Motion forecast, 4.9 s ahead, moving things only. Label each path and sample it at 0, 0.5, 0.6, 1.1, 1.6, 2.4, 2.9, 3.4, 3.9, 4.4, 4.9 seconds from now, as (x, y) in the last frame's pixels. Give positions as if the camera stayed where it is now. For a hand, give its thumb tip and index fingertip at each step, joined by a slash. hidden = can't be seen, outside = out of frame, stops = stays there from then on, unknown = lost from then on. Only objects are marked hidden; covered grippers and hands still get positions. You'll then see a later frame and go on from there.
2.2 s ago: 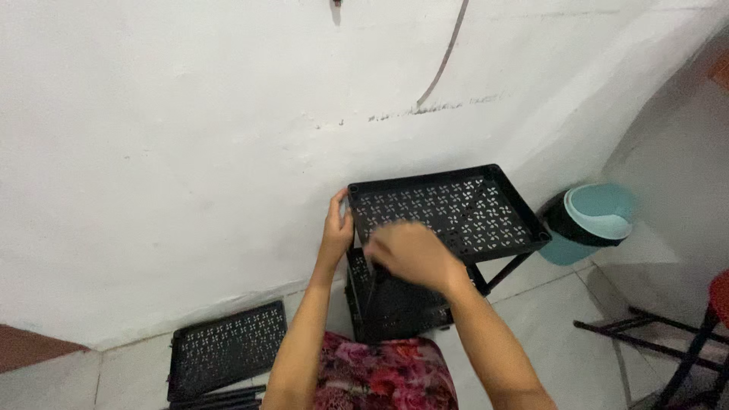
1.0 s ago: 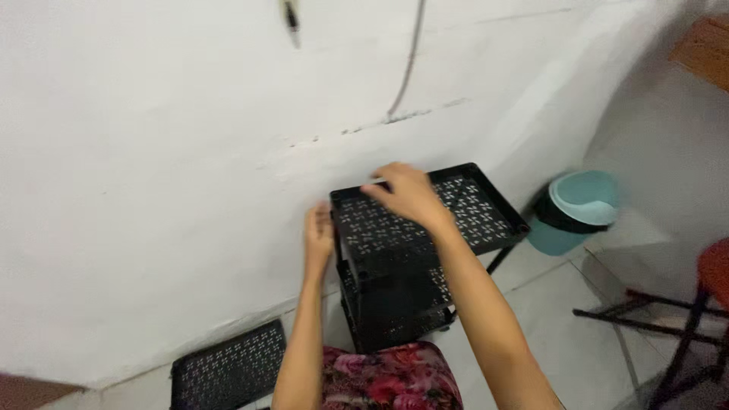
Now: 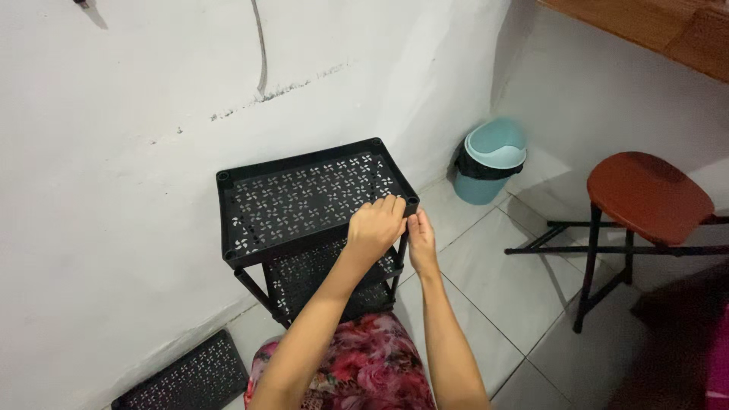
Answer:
black perforated plastic tray: (313, 202) (309, 206) (308, 204) (320, 180) (337, 192) (261, 289) (166, 399) outside (146, 393) (173, 389) (173, 389)
black plastic tube: (259, 295) (259, 295) (259, 295) (259, 295) (259, 295) (259, 295) (259, 295) (259, 295) (259, 295) (259, 295) (288, 283)
black plastic tube: (403, 245) (399, 215) stops
left hand: (406, 219)/(397, 213) (404, 222)/(395, 216) (404, 224)/(396, 219) (410, 212)/(405, 206) (417, 206)/(410, 203) (364, 295)/(346, 289) (257, 378)/(258, 368) outside outside/(182, 409) (271, 315)/(262, 299) (302, 316)/(300, 299)
right hand: (413, 216)/(403, 210) (411, 177)/(398, 175) (393, 161)/(384, 157) (378, 161)/(369, 157) (400, 157)/(389, 153) (344, 222)/(327, 226) (265, 337)/(269, 315) (208, 368)/(210, 344) (206, 378)/(227, 343) (265, 303)/(282, 283) (283, 293)/(290, 299)

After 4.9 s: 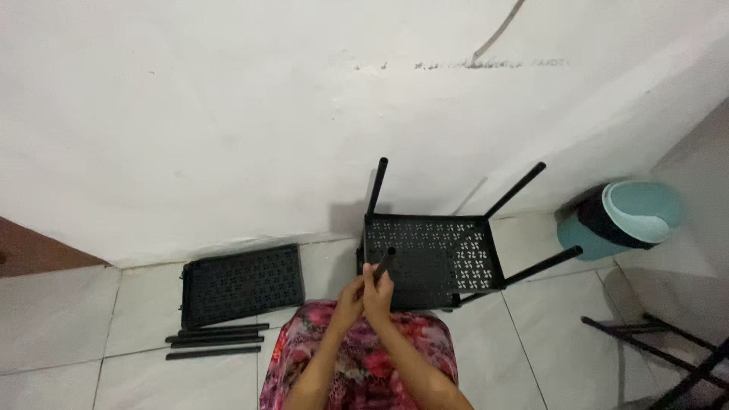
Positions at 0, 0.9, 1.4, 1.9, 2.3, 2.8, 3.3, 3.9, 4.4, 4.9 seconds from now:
black plastic tube: (383, 266) (378, 263) (379, 272) (376, 266) (385, 256) (388, 210) (369, 205) (376, 192) (382, 190) (378, 199)
black plastic tube: (377, 186) (377, 186) (377, 186) (377, 186) (377, 186) (377, 186) (364, 196) stops
left hand: (368, 291)/(373, 275) (368, 290)/(371, 276) (371, 297)/(372, 289) (365, 294)/(369, 280) (368, 294)/(368, 286) (362, 262)/(343, 241) (359, 237)/(356, 222) (359, 241)/(358, 222) (362, 239)/(360, 224) (362, 239)/(361, 227)
right hand: (367, 267)/(368, 274) (366, 275)/(364, 270) (359, 276)/(369, 289) (364, 270)/(365, 272) (363, 260)/(365, 267) (372, 214)/(373, 205) (354, 205)/(354, 207) (355, 205)/(358, 205) (356, 211)/(360, 216) (354, 212)/(359, 213)

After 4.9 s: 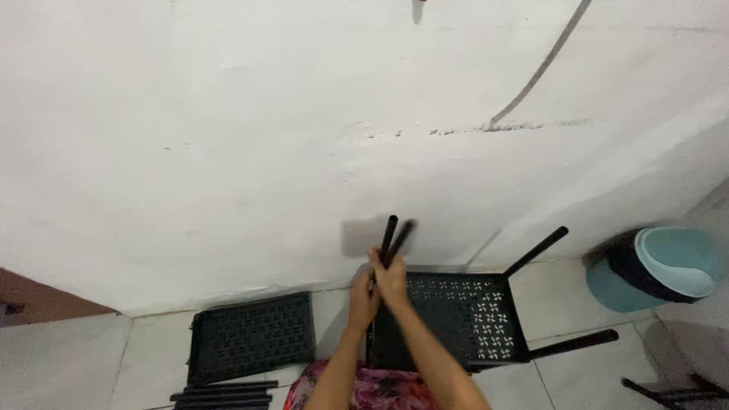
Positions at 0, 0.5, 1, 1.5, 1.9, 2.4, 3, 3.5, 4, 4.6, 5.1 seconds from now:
black plastic tube: (398, 246) (405, 256) (394, 250) (396, 206) (279, 293) (215, 382) (216, 378) hidden hidden hidden hidden
black plastic tube: (387, 241) (384, 244) (388, 244) (380, 212) (276, 299) (206, 377) (205, 369) hidden hidden hidden hidden
black plastic tube: (574, 345) (574, 345) (574, 345) (574, 345) (574, 345) (574, 345) (574, 345) (574, 345) (574, 345) (554, 341) (548, 341)
left hand: (379, 283)/(378, 270) (378, 285)/(377, 267) (380, 283)/(377, 267) (374, 282)/(373, 267) (307, 301)/(310, 291) (241, 369)/(243, 370) (226, 376)/(224, 376) (252, 352)/(260, 346) (464, 330)/(468, 311) (495, 350)/(503, 348) (500, 358)/(502, 352)
right hand: (371, 255)/(376, 255) (374, 261)/(372, 254) (369, 259)/(374, 261) (369, 241)/(377, 248) (306, 323)/(310, 299) (267, 395)/(265, 377) (268, 389)/(260, 361) (283, 370)/(281, 369) (529, 352)/(552, 356) (525, 330)/(519, 338) (511, 328)/(515, 343)

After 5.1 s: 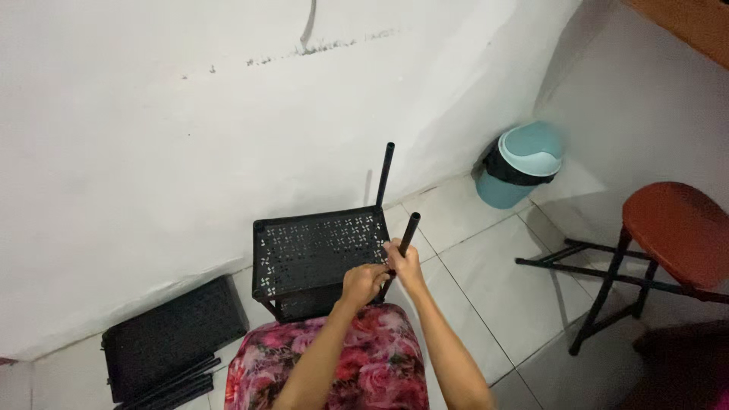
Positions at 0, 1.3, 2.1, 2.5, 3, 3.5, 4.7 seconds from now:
black plastic tube: (406, 241) (403, 243) (419, 180) (382, 178) (394, 172) (383, 182) (408, 151)
black plastic tube: (385, 174) (385, 174) (385, 174) (378, 184) (383, 181) (379, 188) (398, 150)
left hand: (386, 274)/(388, 269) (374, 274)/(377, 274) (382, 257)/(376, 239) (388, 253)/(370, 212) (389, 251)/(369, 216) stops
right hand: (387, 245)/(394, 256) (391, 246)/(390, 250) (399, 185)/(397, 186) (367, 183)/(369, 187) (371, 184)/(375, 192) (366, 197)/(364, 195) (377, 167)/(382, 179)

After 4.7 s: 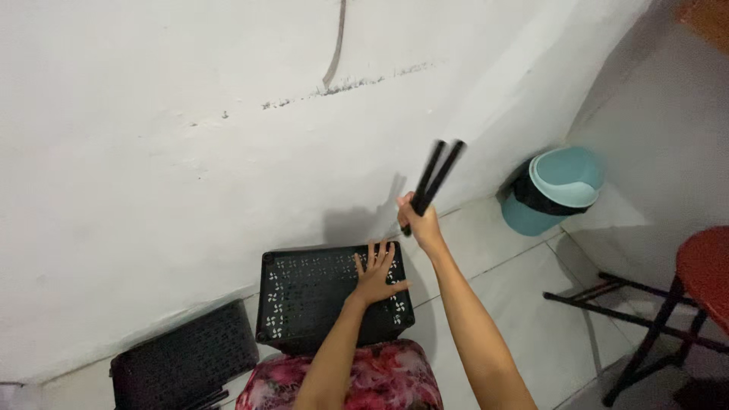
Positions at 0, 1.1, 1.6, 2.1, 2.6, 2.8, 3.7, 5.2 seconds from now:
black plastic tube: (436, 184) outside outside outside outside stops
black plastic tube: (425, 182) outside outside outside outside stops
left hand: (407, 282)/(392, 245) outside outside outside outside (249, 379)/(245, 365) (304, 356)/(298, 344) (282, 304)/(272, 285)
right hand: (402, 200)/(406, 213) outside outside outside/(206, 402) outside/(194, 401) (228, 375)/(221, 366) (289, 357)/(284, 350) (268, 302)/(277, 289)

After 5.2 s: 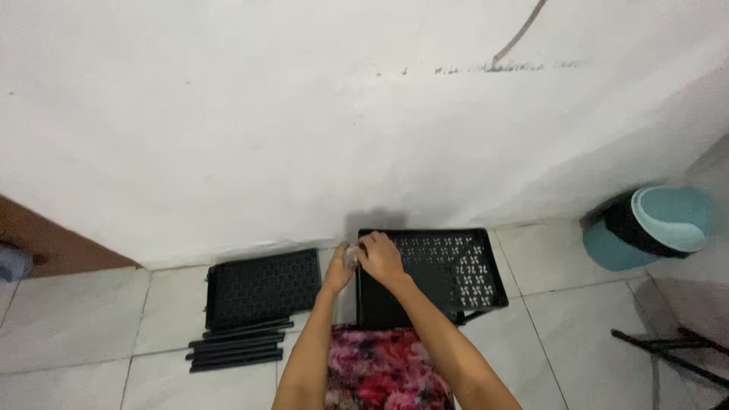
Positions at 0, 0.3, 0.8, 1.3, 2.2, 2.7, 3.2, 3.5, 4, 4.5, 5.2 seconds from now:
black plastic rack with perforated trays: (431, 273) (431, 273) (431, 273) (423, 276) (389, 269) (384, 274) (383, 281) (386, 273) (392, 262) stops
left hand: (355, 260)/(350, 241) (362, 245)/(360, 233) (358, 246)/(357, 238) (358, 237)/(351, 231) (471, 248)/(458, 240) (457, 246)/(450, 239) (460, 240)/(451, 233) (462, 228)/(454, 215) (451, 297)/(461, 279) (449, 299)/(452, 296) (454, 303)/(450, 302)
right hand: (353, 252)/(361, 244) (353, 237)/(361, 230) (354, 238)/(361, 238) (463, 223)/(468, 216) (456, 254)/(449, 245) (442, 240)/(436, 235) (444, 241)/(439, 238) (454, 295)/(445, 289) (441, 287)/(447, 281) (443, 282)/(441, 281) (446, 300)/(446, 290)

